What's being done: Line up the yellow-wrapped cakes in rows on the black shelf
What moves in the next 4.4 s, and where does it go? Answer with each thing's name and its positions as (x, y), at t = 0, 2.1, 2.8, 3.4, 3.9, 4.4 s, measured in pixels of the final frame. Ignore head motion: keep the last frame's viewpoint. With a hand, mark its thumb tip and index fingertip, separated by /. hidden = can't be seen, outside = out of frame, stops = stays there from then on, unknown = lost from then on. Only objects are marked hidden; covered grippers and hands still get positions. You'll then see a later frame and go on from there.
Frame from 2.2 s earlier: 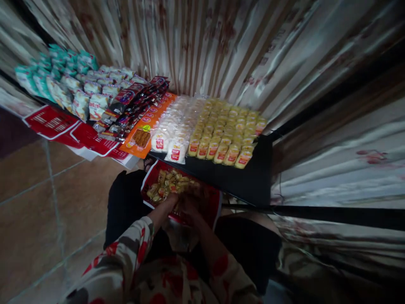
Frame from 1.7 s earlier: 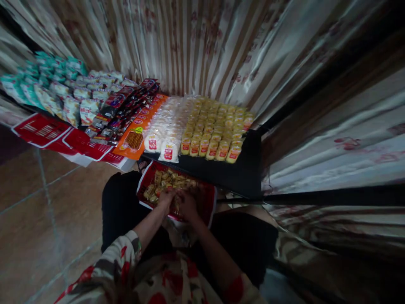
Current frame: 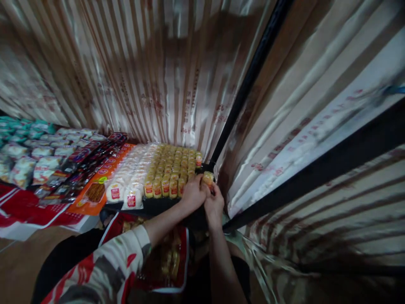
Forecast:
yellow-wrapped cake with red label: (208, 178) (199, 165) stops
yellow-wrapped cake with red label: hidden hidden hidden hidden (153, 249) (159, 243)
left hand: (204, 185)/(206, 176) (183, 231)/(184, 234) (152, 269)/(150, 262) (149, 266)/(151, 264) (138, 250)/(143, 248) (145, 250)/(148, 248)
right hand: (207, 187)/(208, 181) (198, 216)/(197, 209) (156, 271)/(151, 267) (160, 266)/(155, 267) (168, 246)/(167, 240) (166, 242)/(163, 243)

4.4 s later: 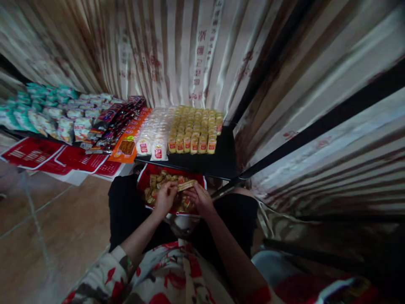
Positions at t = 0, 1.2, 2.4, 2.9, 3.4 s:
yellow-wrapped cake with red label: (185, 185) (223, 143) (220, 131) (220, 127) (220, 131)
left hand: (175, 187)/(178, 187) (223, 144)/(228, 141) (222, 138)/(225, 129) (226, 141)/(234, 136) (226, 154)/(234, 150)
right hand: (194, 182)/(189, 184) (225, 145)/(225, 143) (223, 131)/(222, 129) unknown

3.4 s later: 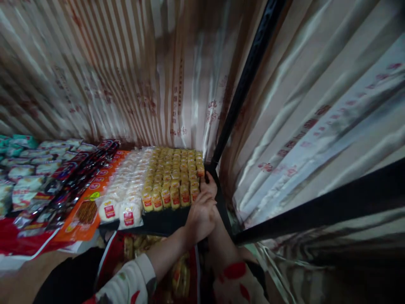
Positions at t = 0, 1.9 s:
right hand: (202, 176)/(204, 172) (166, 260)/(167, 251)

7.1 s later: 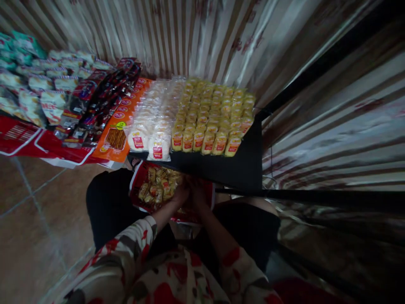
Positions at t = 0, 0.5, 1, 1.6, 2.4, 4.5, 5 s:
yellow-wrapped cake with red label: hidden (190, 188) (202, 202) (208, 192) (254, 138) (242, 133) (242, 133)
left hand: (191, 188)/(193, 185) (187, 193)/(190, 181) (193, 208)/(190, 199) (204, 202)/(197, 198) (262, 158)/(257, 151) (191, 189)/(190, 190) unknown
right hand: (190, 191)/(186, 180) (194, 199)/(195, 191) unknown

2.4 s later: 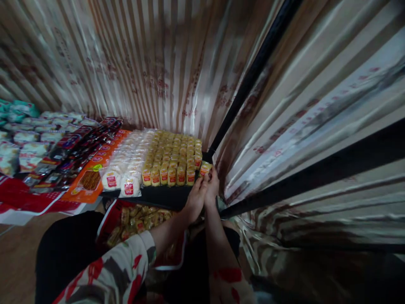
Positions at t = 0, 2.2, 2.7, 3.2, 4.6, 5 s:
yellow-wrapped cake with red label: hidden hidden hidden (153, 226) (202, 171) (198, 172)
left hand: (205, 183)/(205, 178) (163, 224)/(163, 226) unknown
right hand: (207, 174)/(209, 165) (157, 234)/(153, 225) (162, 233)/(156, 223) (161, 231)/(157, 223) (205, 177)/(206, 172) (200, 176)/(203, 171)

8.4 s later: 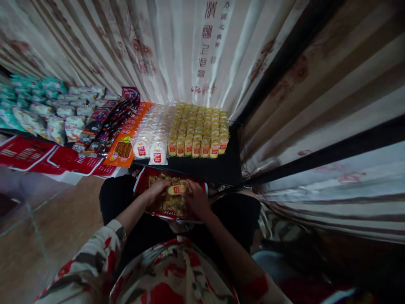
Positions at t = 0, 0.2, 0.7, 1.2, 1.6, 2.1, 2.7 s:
yellow-wrapped cake with red label: (177, 190) (184, 186) (218, 172) (229, 153) (224, 151) (225, 148) (224, 151)
left hand: (173, 185)/(174, 187) (179, 184)/(183, 184) (212, 176)/(213, 172) (215, 168)/(222, 161) (212, 164)/(221, 156) (219, 163)/(225, 154) (216, 168)/(225, 157)
right hand: (184, 192)/(185, 181) (191, 189)/(194, 179) (219, 175)/(219, 168) (233, 157)/(233, 150) (227, 154)/(228, 147) (227, 153)/(229, 147) (241, 149)/(238, 144)

